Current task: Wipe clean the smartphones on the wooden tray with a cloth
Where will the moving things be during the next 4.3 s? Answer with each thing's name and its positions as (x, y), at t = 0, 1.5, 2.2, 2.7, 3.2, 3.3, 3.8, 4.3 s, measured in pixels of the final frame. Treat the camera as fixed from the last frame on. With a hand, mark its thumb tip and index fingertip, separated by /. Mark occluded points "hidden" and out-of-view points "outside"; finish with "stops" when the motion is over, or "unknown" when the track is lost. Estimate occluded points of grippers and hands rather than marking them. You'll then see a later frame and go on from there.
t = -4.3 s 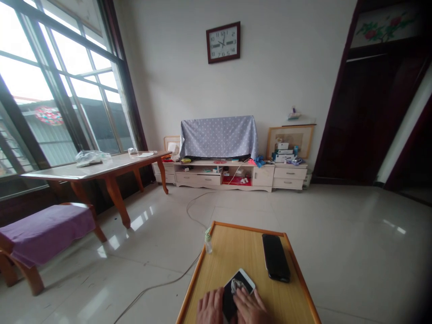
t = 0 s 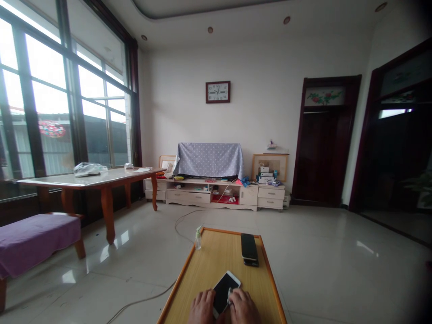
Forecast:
white smartphone: (223, 292) hidden (226, 289) (230, 287) (230, 288) (231, 290) (231, 290) (239, 288)
small grey-white wiping cloth: (230, 294) (230, 294) (233, 292) (237, 290) (239, 291) (239, 292) (241, 292) (245, 290)
right hand: (237, 306)/(229, 302) (236, 306)/(229, 302) (239, 304)/(231, 300) (241, 302)/(236, 298) (243, 301)/(237, 299) (243, 302)/(237, 300) (244, 302)/(239, 300) (247, 299)/(243, 294)

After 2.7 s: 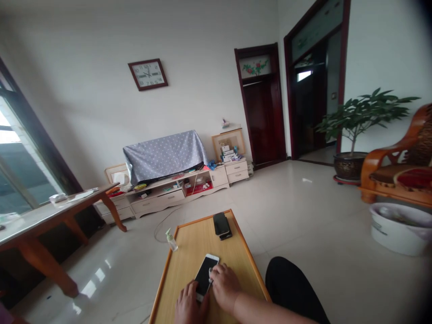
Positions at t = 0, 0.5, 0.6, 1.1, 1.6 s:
white smartphone: (205, 274) (206, 275) (206, 276) (207, 276) (214, 270)
left hand: (204, 295)/(199, 285) (205, 295)/(200, 283) (206, 295)/(200, 284) (207, 294)/(201, 284) (214, 287)/(205, 276)
right hand: (215, 282)/(211, 281) (216, 281)/(212, 282) (216, 281)/(212, 282) (218, 281)/(213, 282) (219, 276)/(216, 274)

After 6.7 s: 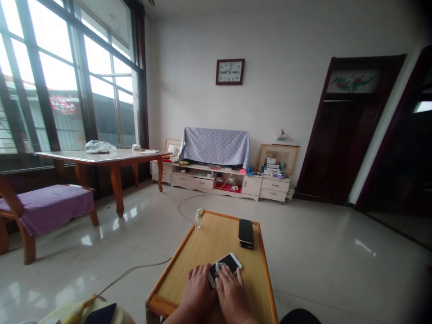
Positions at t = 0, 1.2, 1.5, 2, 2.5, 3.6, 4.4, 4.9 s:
small grey-white wiping cloth: (220, 268) (217, 272) (228, 261) (223, 264) (219, 267) (215, 275) (229, 267) (232, 264)
right hand: (218, 280)/(216, 271) (216, 283)/(213, 274) (222, 273)/(221, 267) (219, 275)/(217, 269) (216, 277)/(214, 271) (215, 284)/(212, 278) (223, 279)/(223, 272) (229, 274)/(229, 270)

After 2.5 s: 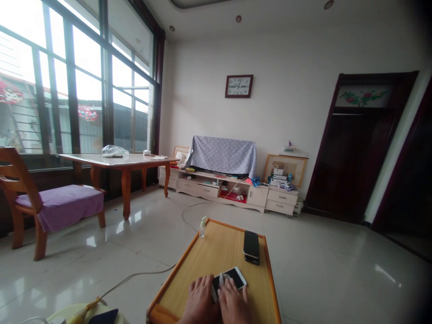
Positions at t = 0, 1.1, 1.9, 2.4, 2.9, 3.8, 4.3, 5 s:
small grey-white wiping cloth: (223, 279) (220, 288) (234, 281) (237, 278) (219, 289) (221, 281) (217, 281) (226, 272)
right hand: (221, 290)/(218, 283) (219, 298)/(216, 291) (228, 293)/(227, 286) (234, 288)/(234, 284) (218, 297)/(215, 292) (218, 292)/(219, 285) (218, 291)/(214, 284) (222, 281)/(218, 278)

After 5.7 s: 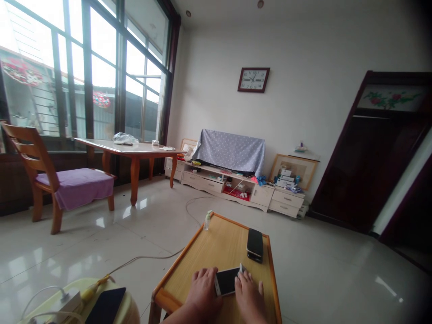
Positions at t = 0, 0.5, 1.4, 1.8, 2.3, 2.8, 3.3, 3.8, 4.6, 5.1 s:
small grey-white wiping cloth: (242, 271) (238, 265) (228, 283) (239, 276) (242, 273) (243, 273) (240, 269) (234, 267) (221, 271) (239, 263)
right hand: (238, 280)/(238, 273) (234, 275)/(233, 269) (226, 296)/(222, 289) (231, 286)/(231, 281) (236, 282)/(236, 279) (236, 281)/(236, 278) (234, 279)/(233, 275) (229, 276)/(227, 272) (218, 280)/(213, 273) (236, 273)/(236, 267)

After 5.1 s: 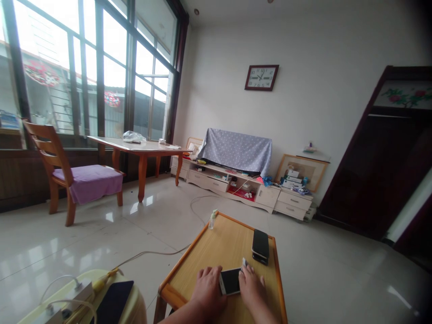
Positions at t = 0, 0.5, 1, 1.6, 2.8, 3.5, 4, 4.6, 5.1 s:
small grey-white wiping cloth: (244, 264) (239, 280) (227, 281) (247, 277) (246, 269) (230, 270) (224, 269) (234, 263) (252, 269)
right hand: (242, 274)/(242, 267) (233, 296)/(233, 286) (222, 289)/(218, 282) (243, 285)/(241, 283) (242, 276)/(240, 274) (230, 280)/(226, 274) (223, 279)/(217, 269) (234, 273)/(231, 266) (246, 283)/(248, 274)

